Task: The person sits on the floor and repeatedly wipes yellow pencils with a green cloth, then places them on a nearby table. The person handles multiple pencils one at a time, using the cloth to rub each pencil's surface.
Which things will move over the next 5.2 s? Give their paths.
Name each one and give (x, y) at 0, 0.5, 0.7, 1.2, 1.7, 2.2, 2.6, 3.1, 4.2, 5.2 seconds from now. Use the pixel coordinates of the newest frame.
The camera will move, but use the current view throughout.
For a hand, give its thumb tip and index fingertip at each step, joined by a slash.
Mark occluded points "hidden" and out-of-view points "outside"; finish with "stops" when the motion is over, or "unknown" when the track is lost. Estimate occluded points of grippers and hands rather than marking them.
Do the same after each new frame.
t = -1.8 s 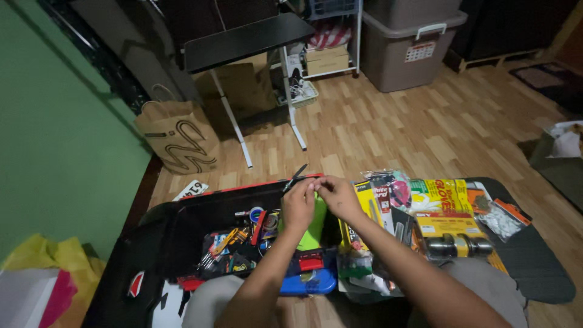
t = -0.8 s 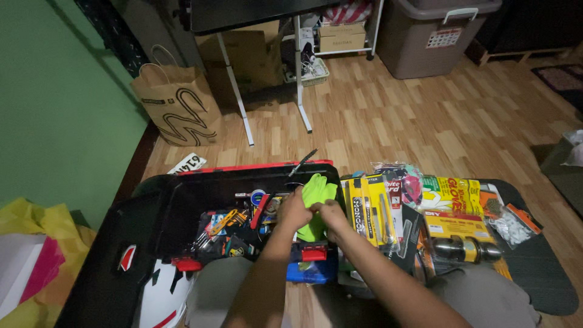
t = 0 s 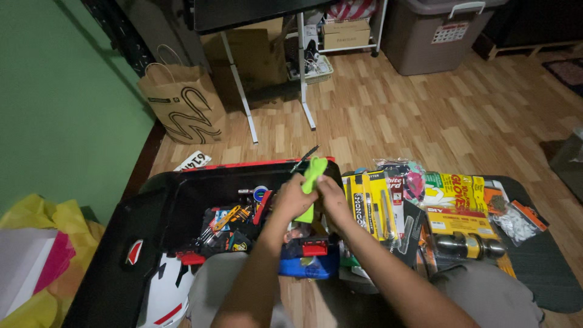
green cloth: (312, 182) (258, 163) (242, 158) (222, 160) (226, 166) (264, 170) (279, 174) (271, 172) (277, 167) (377, 196)
yellow pencil: hidden hidden hidden hidden (303, 207) (310, 180) (303, 178) (300, 210) (291, 180) hidden
left hand: (314, 194)/(302, 182) (257, 162)/(255, 158) (247, 161)/(248, 155) (243, 159)/(244, 152) (245, 158)/(244, 154) (263, 155)/(271, 152) (269, 152)/(284, 147) (257, 151)/(275, 160) (255, 155)/(276, 152) (345, 180)/(330, 179)
right hand: (320, 178)/(312, 181) (312, 194)/(310, 198) (308, 204)/(312, 203) (303, 207)/(313, 206) (307, 209)/(317, 206) (316, 200)/(317, 198) (317, 196)/(313, 197) (303, 207)/(308, 209) (311, 198)/(312, 205) (351, 167)/(346, 168)

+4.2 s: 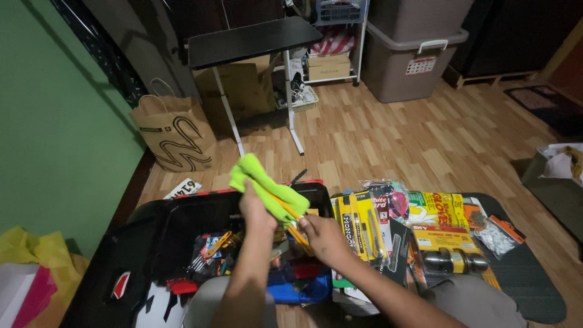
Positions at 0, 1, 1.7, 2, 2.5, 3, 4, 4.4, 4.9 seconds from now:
green cloth: (269, 188) (329, 201) (333, 205) (334, 209) (327, 203) (319, 205) stops
left hand: (246, 181)/(266, 178) (333, 202)/(318, 201) (337, 213)/(326, 203) (342, 229)/(324, 206) (332, 207)/(326, 203) (327, 210)/(322, 206) (325, 211)/(316, 203) stops
right hand: (301, 220)/(303, 228) (338, 190)/(333, 191) (338, 188)/(346, 210) (338, 189)/(342, 208) (337, 190)/(343, 208) (336, 201)/(338, 200) (337, 195)/(338, 201) (337, 195)/(343, 205) (337, 193)/(343, 206)

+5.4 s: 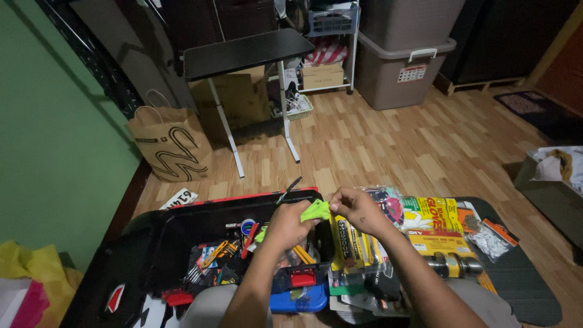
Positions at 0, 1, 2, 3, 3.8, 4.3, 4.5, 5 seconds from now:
green cloth: (314, 211) (314, 212) (317, 211) (301, 215) (294, 213) (286, 219) (287, 218) (304, 219)
yellow pencil: hidden hidden hidden (336, 203) (333, 200) (334, 195) (335, 188) (380, 170)
left hand: (318, 220)/(312, 211) (317, 222)/(312, 212) (321, 221)/(314, 212) (310, 220)/(312, 214) (302, 218)/(305, 210) (295, 216)/(300, 209) (298, 213)/(302, 206) (317, 211)/(317, 202)
right hand: (331, 205)/(333, 207) (329, 199)/(341, 217) (336, 207)/(338, 209) (354, 199)/(353, 198) (359, 183)/(362, 197) (364, 186)/(361, 182) (367, 179)/(365, 167) (380, 172)/(374, 170)

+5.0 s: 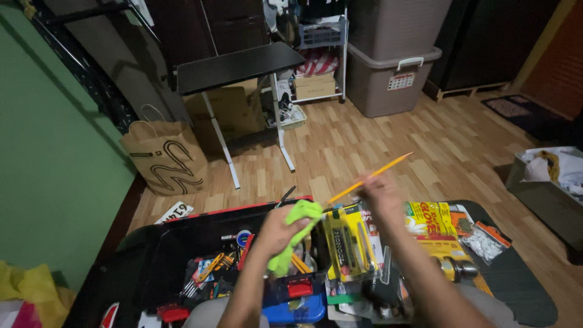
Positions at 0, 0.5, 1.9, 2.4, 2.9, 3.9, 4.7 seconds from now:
green cloth: (296, 230) (308, 217) (422, 232) (424, 229) (352, 214) (235, 237) (239, 232)
yellow pencil: (368, 178) (420, 164) (489, 283) (493, 289) hidden hidden hidden
left hand: (309, 221)/(309, 212) (316, 205)/(316, 198) (436, 214)/(427, 219) (438, 212)/(430, 211) (364, 195)/(357, 189) (238, 213)/(233, 212) (214, 205)/(234, 203)
right hand: (369, 180)/(364, 178) (418, 168)/(415, 161) (493, 285)/(494, 283) (496, 262)/(499, 262) (402, 197)/(404, 196) (271, 247)/(282, 243) (298, 221)/(295, 211)

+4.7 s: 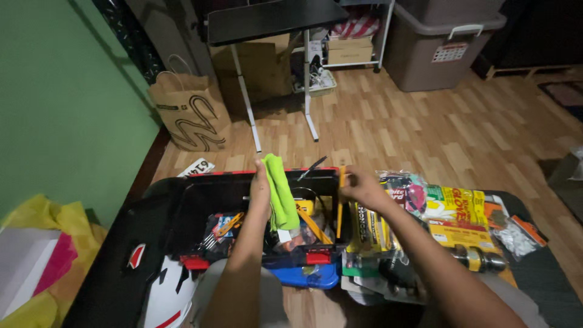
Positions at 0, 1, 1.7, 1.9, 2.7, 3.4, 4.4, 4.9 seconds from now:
green cloth: (281, 192) (319, 204) (323, 213) (333, 211) (342, 212) (338, 220) (329, 228) (333, 223)
yellow pencil: (341, 201) (348, 201) (334, 222) (341, 212) hidden hidden hidden hidden
left hand: (260, 162)/(278, 163) (319, 181)/(315, 179) (330, 184)/(323, 185) (337, 185)/(333, 185) (321, 176)/(347, 179) (351, 192)/(343, 199) (346, 193)/(352, 205) (350, 196)/(343, 204)
right hand: (342, 190)/(339, 179) (354, 183)/(361, 157) (341, 199)/(338, 184) (346, 194)/(350, 176) (353, 188)/(351, 165) (360, 189)/(355, 183) (360, 195)/(358, 190) (356, 195)/(361, 195)

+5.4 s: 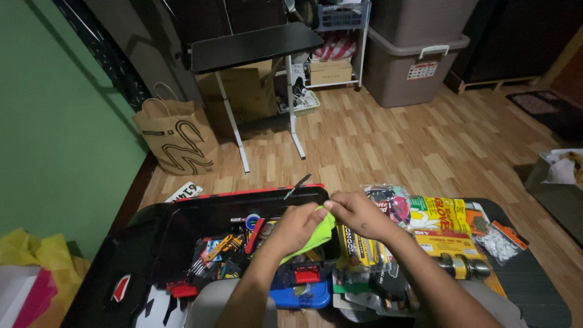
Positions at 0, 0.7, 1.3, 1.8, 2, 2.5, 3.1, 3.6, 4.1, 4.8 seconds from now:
green cloth: (316, 234) (307, 241) stops
left hand: (325, 210)/(312, 219) (323, 211)/(322, 223) (324, 207)/(324, 221) (326, 210)/(323, 218) (324, 209)/(326, 222) (327, 210)/(323, 222) (325, 212)/(315, 224) (324, 211)/(322, 226) stops

